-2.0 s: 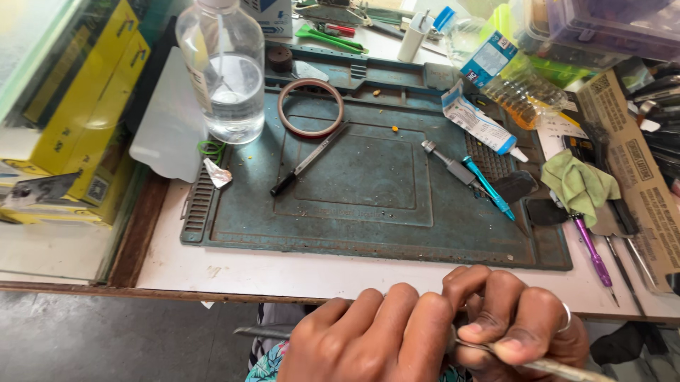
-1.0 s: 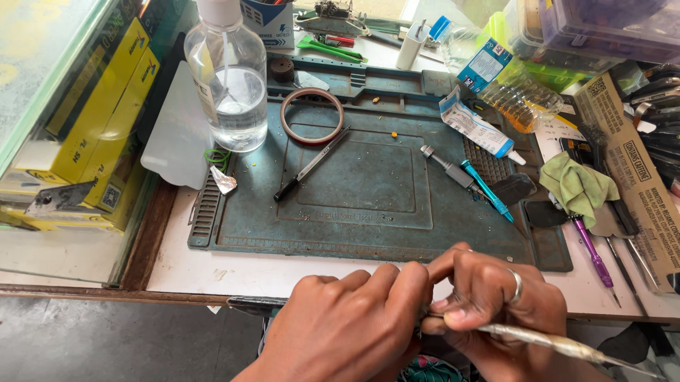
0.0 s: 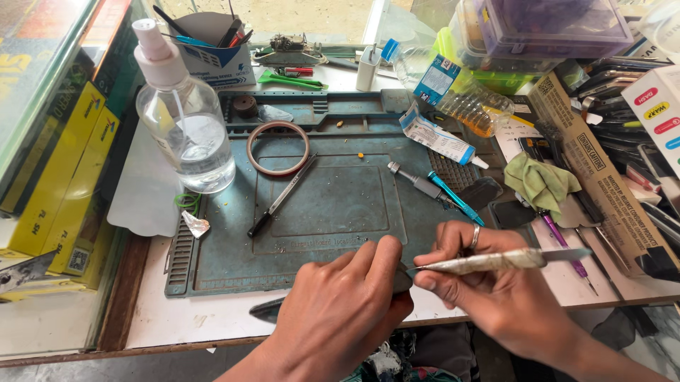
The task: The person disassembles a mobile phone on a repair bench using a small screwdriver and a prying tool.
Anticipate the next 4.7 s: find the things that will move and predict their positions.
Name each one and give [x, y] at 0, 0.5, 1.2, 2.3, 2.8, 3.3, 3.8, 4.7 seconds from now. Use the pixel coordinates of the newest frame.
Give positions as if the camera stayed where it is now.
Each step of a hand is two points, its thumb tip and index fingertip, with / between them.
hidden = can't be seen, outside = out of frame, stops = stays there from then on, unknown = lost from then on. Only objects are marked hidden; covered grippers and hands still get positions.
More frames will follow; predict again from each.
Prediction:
black flip phone: [335, 297] [334, 288] [326, 284] [355, 304] [331, 287] [319, 299] [336, 314] [323, 303]
flat prying tool with tape-wrapped handle: [497, 261] [498, 284] [495, 291] [534, 274] [500, 283] [452, 347] [471, 344] [392, 320]
left hand: [402, 303]/[382, 270] [403, 312]/[395, 267] [400, 312]/[401, 265] [401, 315]/[367, 283] [256, 218]/[280, 211] [227, 233]/[263, 239] [261, 229]/[297, 239] [291, 241]/[325, 248]
right hand: [424, 285]/[446, 279] [412, 294]/[433, 285] [399, 278]/[426, 271] [464, 306]/[440, 284] [425, 292]/[433, 280] [382, 340]/[373, 306] [388, 349]/[385, 322] [328, 318]/[350, 266]

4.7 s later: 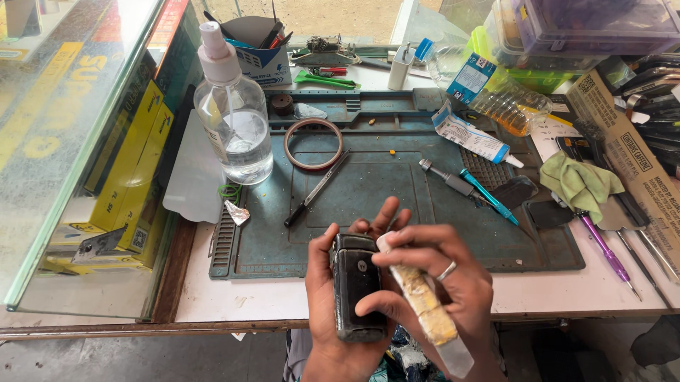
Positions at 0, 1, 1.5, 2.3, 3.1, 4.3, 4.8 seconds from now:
black flip phone: [357, 286] [407, 283] [409, 233] [404, 238] [403, 242] [379, 265] [359, 261]
flat prying tool with tape-wrapped handle: [424, 305] [507, 280] [513, 293] [524, 316] [526, 323] [479, 328] [449, 332]
left hand: [327, 228]/[359, 236] [390, 288]/[396, 277] [403, 255]/[403, 217] [409, 240]/[398, 194] [416, 248]/[388, 205] [411, 277]/[370, 244] [394, 274]/[362, 237]
right hand: [361, 301]/[383, 253] [438, 258]/[433, 245] [374, 250]/[372, 236] [476, 291]/[487, 286] [480, 306]/[508, 292] [440, 312]/[475, 318] [412, 321]/[443, 316]

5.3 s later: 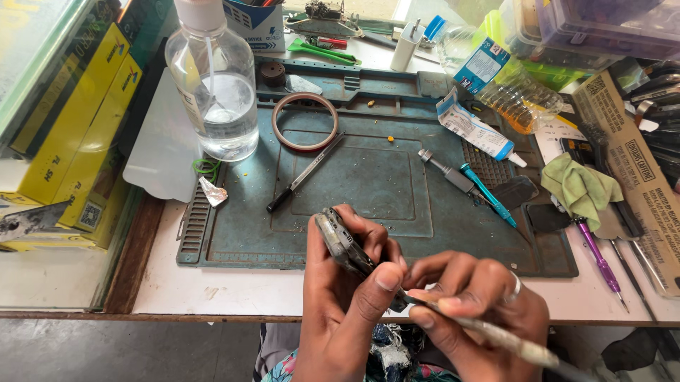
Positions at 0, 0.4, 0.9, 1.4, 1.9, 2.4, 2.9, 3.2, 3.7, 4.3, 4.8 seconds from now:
black flip phone: [354, 258] [347, 253] [352, 254] [353, 264] [359, 270] [356, 271] [359, 276] [367, 276] [362, 266] [375, 290] [380, 291]
flat prying tool with tape-wrapped handle: [505, 340] [445, 344] [493, 302] [443, 349] [502, 365] [484, 367] [445, 354] [525, 368] [539, 362] [537, 346] [528, 330]
left hand: [392, 273]/[365, 229] [384, 258]/[350, 238] [383, 265]/[353, 235] [384, 271]/[351, 250] [362, 270]/[351, 244] [361, 271]/[352, 243] [391, 306]/[362, 249] [384, 296]/[372, 238] [376, 289]/[366, 233] [444, 330]/[374, 258] [435, 327]/[377, 264]
right hand: [417, 311]/[452, 315] [404, 301]/[425, 309] [421, 296]/[448, 286] [404, 311]/[435, 328] [420, 320]/[456, 326] [420, 327]/[458, 334] [427, 367]/[458, 361] [463, 339]/[503, 335] [459, 336]/[475, 317] [453, 332]/[484, 317] [447, 322]/[475, 309]

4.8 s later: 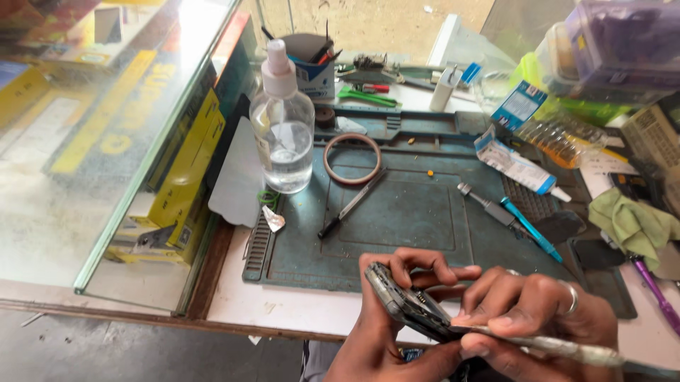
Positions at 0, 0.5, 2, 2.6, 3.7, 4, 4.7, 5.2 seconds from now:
black flip phone: [411, 305] [407, 280] [424, 281] [423, 284] [456, 312] [437, 296] [419, 286] [437, 298]
flat prying tool with tape-wrapped handle: [552, 346] [482, 328] [579, 338] [580, 354] outside [544, 381] [550, 342] [562, 341]
left hand: [463, 340]/[408, 280] [454, 303]/[407, 258] [472, 324]/[430, 259] [478, 325]/[430, 272] [493, 381]/[465, 303] [480, 349]/[443, 273] [441, 323]/[397, 239] [467, 345]/[442, 262]
right hand: [475, 336]/[500, 324] [466, 313]/[481, 307] [477, 320]/[511, 304] [478, 325]/[518, 315] [511, 345]/[531, 341] [490, 331]/[514, 338] [469, 307]/[496, 312] [480, 313]/[504, 314]

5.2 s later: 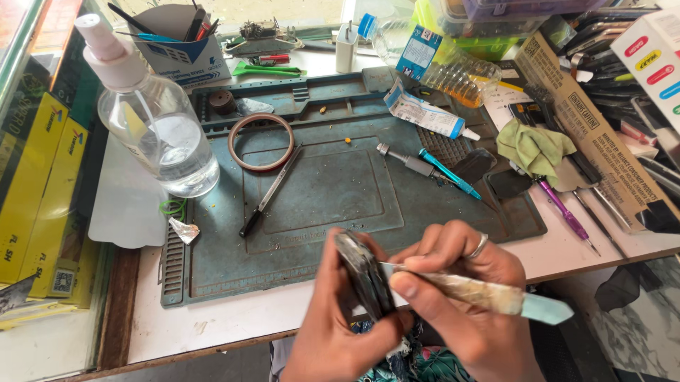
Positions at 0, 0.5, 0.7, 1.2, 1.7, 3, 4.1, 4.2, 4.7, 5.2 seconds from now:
black flip phone: [365, 276] [373, 288] [371, 289] [347, 270] [342, 266] [363, 289] [355, 293] [354, 293] [356, 288] [376, 299]
flat prying tool with tape-wrapped handle: [476, 292] [488, 318] [489, 331] [443, 315] [405, 337] [475, 337] [474, 280] [474, 279] [472, 296] [496, 317]
left hand: [398, 315]/[366, 237] [408, 347]/[388, 272] [408, 353]/[385, 276] [390, 300]/[351, 233] [389, 283]/[328, 232] [406, 332]/[381, 266] [374, 335]/[328, 246] [370, 337]/[324, 246] [368, 322]/[321, 241] [391, 332]/[360, 258]
right hand: [401, 283]/[422, 279] [414, 300]/[428, 287] [408, 307]/[425, 302] [374, 276]/[392, 280] [361, 279]/[384, 292] [401, 300]/[421, 297] [399, 296]/[412, 288] [397, 294]/[411, 288] [397, 285]/[409, 282] [417, 288]/[430, 287]

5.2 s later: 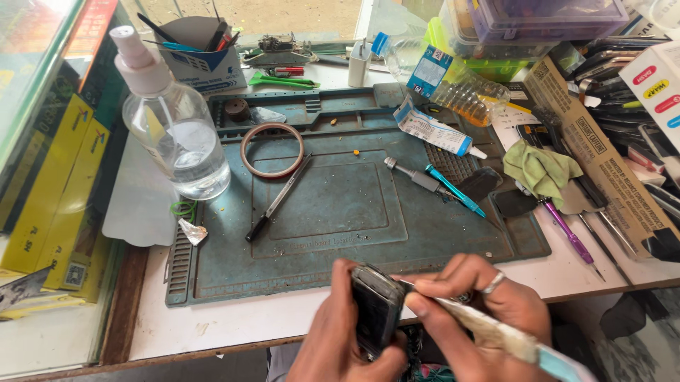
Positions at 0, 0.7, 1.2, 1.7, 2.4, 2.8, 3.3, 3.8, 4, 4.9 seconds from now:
black flip phone: [376, 308] [361, 302] [322, 264] [321, 266] [310, 263] [313, 262] [319, 263] [322, 268] [321, 268] [338, 277]
flat prying tool with tape-wrapped handle: [494, 331] [526, 317] [465, 333] [415, 347] [401, 341] [423, 321] [416, 334] [400, 339] [398, 337] [440, 304]
left hand: [389, 341]/[362, 267] [360, 321]/[380, 234] [306, 260]/[327, 221] [302, 261]/[301, 217] [321, 262]/[290, 223] [327, 265]/[294, 223] [346, 270]/[298, 224] [349, 270]/[305, 227] [344, 268]/[306, 225] [378, 313]/[302, 213]
right hand: [417, 299]/[430, 299] [454, 291]/[465, 281] [402, 315]/[415, 292] [374, 324]/[396, 321] [372, 305]/[376, 294] [372, 301]/[388, 298] [389, 290]/[400, 294] [387, 308]/[390, 305] [388, 309]/[392, 304] [394, 288]/[382, 264]

